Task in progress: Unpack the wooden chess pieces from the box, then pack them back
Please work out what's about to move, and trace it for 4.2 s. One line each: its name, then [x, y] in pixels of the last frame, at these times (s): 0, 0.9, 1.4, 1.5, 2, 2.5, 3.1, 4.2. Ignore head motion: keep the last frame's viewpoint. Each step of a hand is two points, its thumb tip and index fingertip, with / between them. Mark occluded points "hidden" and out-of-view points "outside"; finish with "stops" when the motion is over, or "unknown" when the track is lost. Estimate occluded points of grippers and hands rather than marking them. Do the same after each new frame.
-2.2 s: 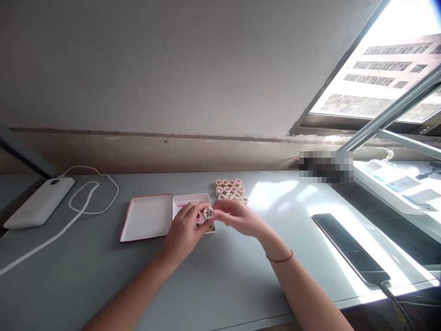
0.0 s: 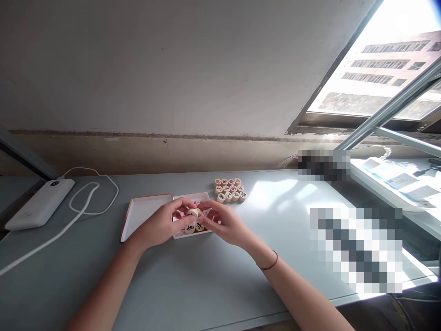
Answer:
wooden chess piece, black character: [192, 214] [207, 214] [219, 209] [219, 209] [222, 207] [220, 206] [220, 205] [222, 202]
left hand: [196, 215]/[195, 211] [210, 219]/[211, 208] [198, 211]/[202, 206] [197, 211]/[202, 206] [195, 209]/[199, 208] [195, 210]/[199, 209] [195, 212]/[198, 212] [193, 224]/[187, 231]
right hand: [200, 216]/[197, 210] [210, 211]/[211, 219] [218, 205]/[231, 217] [217, 207]/[231, 216] [218, 209]/[219, 206] [220, 213]/[220, 210] [218, 210]/[226, 214] [205, 234]/[207, 222]

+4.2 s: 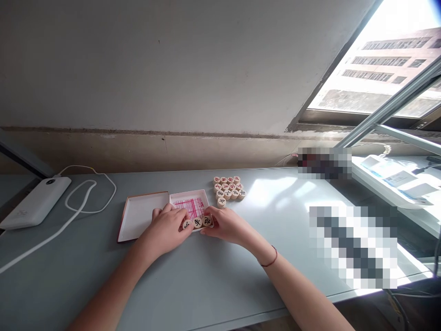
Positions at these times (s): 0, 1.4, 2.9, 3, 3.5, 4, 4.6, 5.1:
wooden chess piece, black character: hidden [209, 218] [229, 199] stops
wooden chess piece, black character: [198, 222] hidden [198, 224] [197, 223] [203, 214] [239, 204] hidden hidden
wooden chess piece, black character: hidden hidden hidden hidden [201, 217] [190, 202] [213, 213] [237, 201]
left hand: [192, 222]/[186, 229] [213, 222]/[215, 210] [203, 229]/[198, 226] [201, 227]/[197, 226] [207, 218]/[204, 215] [195, 206]/[195, 199] [212, 223]/[213, 209] [203, 216]/[209, 209]
right hand: [204, 232]/[206, 220] [212, 218]/[219, 224] [210, 232]/[204, 219] [209, 231]/[205, 220] [210, 219]/[208, 219] [243, 206]/[252, 210] [217, 210]/[223, 218] [236, 202]/[248, 211]

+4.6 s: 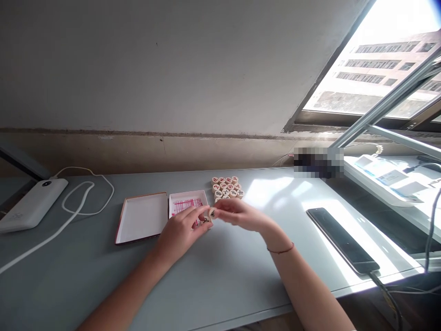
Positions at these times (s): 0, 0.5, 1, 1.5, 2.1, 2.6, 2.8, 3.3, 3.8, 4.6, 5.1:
folded red-lined chessboard sheet: [187, 208] [187, 208] [187, 208] [187, 208] [187, 208] [187, 208] [187, 208] [187, 208] [187, 208] [187, 214] [228, 220]
wooden chess piece, black character: [212, 213] [235, 201] stops
wooden chess piece, black character: [206, 221] [206, 221] [206, 221] [209, 222] [224, 203] [243, 201] hidden hidden hidden hidden hidden
wooden chess piece, black character: hidden hidden hidden hidden [202, 210] [202, 207] [212, 219] [245, 200] [241, 198] stops
left hand: [210, 223]/[211, 209] [201, 216]/[208, 210] [201, 217]/[204, 213] [208, 230]/[205, 227] [204, 212]/[203, 211] [204, 213]/[205, 204] [213, 223]/[215, 213] [208, 221]/[211, 210] [203, 217]/[208, 211] [182, 217]/[178, 212] [178, 227]/[176, 231]
right hand: [216, 210]/[221, 218] [234, 202]/[246, 211] [237, 209]/[248, 211] [216, 230]/[206, 219] [227, 208]/[230, 211] [242, 203]/[254, 211] [224, 215]/[229, 220] [247, 202]/[258, 210] [245, 208]/[251, 210] [194, 208]/[193, 204] [235, 207]/[235, 206]

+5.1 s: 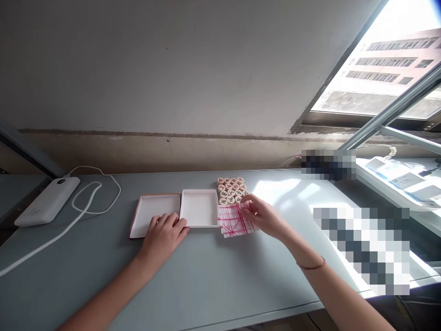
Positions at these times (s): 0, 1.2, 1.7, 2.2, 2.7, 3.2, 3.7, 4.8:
white box tray: [200, 209] [200, 209] [200, 209] [200, 209] [200, 209] [200, 209] [198, 220] [207, 233]
folded red-lined chessboard sheet: [235, 220] [241, 220] [241, 220] [241, 220] [237, 220] [229, 217] [196, 216] [203, 240]
left hand: [184, 225]/[183, 229] [198, 246]/[192, 254] [200, 247]/[192, 253] [199, 245]/[192, 253] [200, 246]/[192, 254] [194, 227]/[197, 223] [185, 241]/[192, 246] [190, 259]/[197, 261]
right hand: [241, 208]/[241, 206] [210, 249]/[216, 255] [213, 249]/[219, 255] [212, 249]/[217, 256] [240, 232]/[249, 228] [241, 228]/[248, 231] [209, 226]/[213, 230] [220, 183]/[218, 183]

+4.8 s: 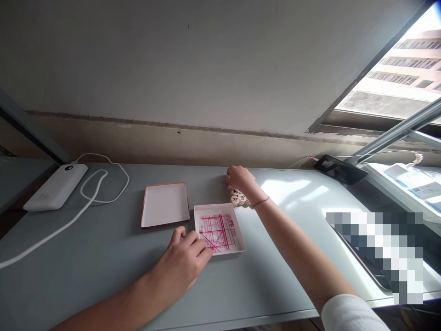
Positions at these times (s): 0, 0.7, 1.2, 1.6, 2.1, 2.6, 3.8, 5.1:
white box tray: [218, 230] [221, 231] [217, 229] [222, 238] [228, 241] stops
wooden chess piece, red character: [230, 177] [229, 199] [208, 217] [204, 219] [211, 220] stops
wooden chess piece, red character: [239, 177] [239, 177] [239, 177] [239, 177] [238, 176] [237, 176] [217, 220] [224, 219]
left hand: [202, 255]/[209, 257] [205, 217]/[208, 216] [199, 221]/[196, 210] [198, 226]/[197, 215] [208, 229]/[200, 208] [209, 224]/[209, 204] [208, 226]/[216, 210] [224, 220]/[225, 196]
right hand: [230, 180]/[228, 179] [225, 200]/[223, 197] [211, 221]/[201, 214] [209, 221]/[205, 219] [236, 184]/[231, 181] [235, 178]/[235, 175] [222, 224]/[213, 220] [232, 189]/[229, 178]

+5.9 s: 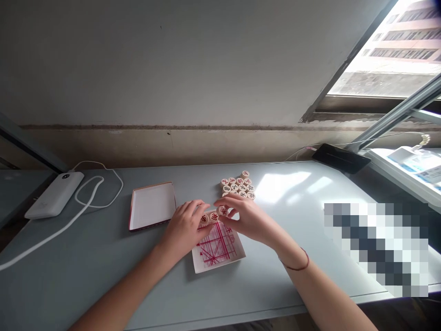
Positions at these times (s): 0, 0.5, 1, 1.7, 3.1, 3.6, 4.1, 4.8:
wooden chess piece, red character: [204, 220] [204, 220] [199, 218] hidden hidden hidden [187, 221] hidden
wooden chess piece, red character: [223, 211] [216, 216] [211, 215] [205, 215] stops
wooden chess piece, red character: [245, 174] [245, 174] [245, 174] [245, 171] [227, 206] [217, 216] [216, 213] [218, 207]
left hand: [209, 222]/[210, 209] [199, 221]/[198, 219] [197, 221]/[195, 219] [195, 221]/[197, 219] [214, 222]/[213, 212] [200, 222]/[203, 213] [194, 224]/[200, 212] [197, 217]/[201, 207]
right hand: [221, 215]/[214, 210] [219, 217]/[218, 219] [219, 217]/[216, 217] [239, 170]/[243, 168] [221, 213]/[222, 207] [220, 219]/[215, 221] [221, 218]/[216, 216] [222, 184]/[221, 180]

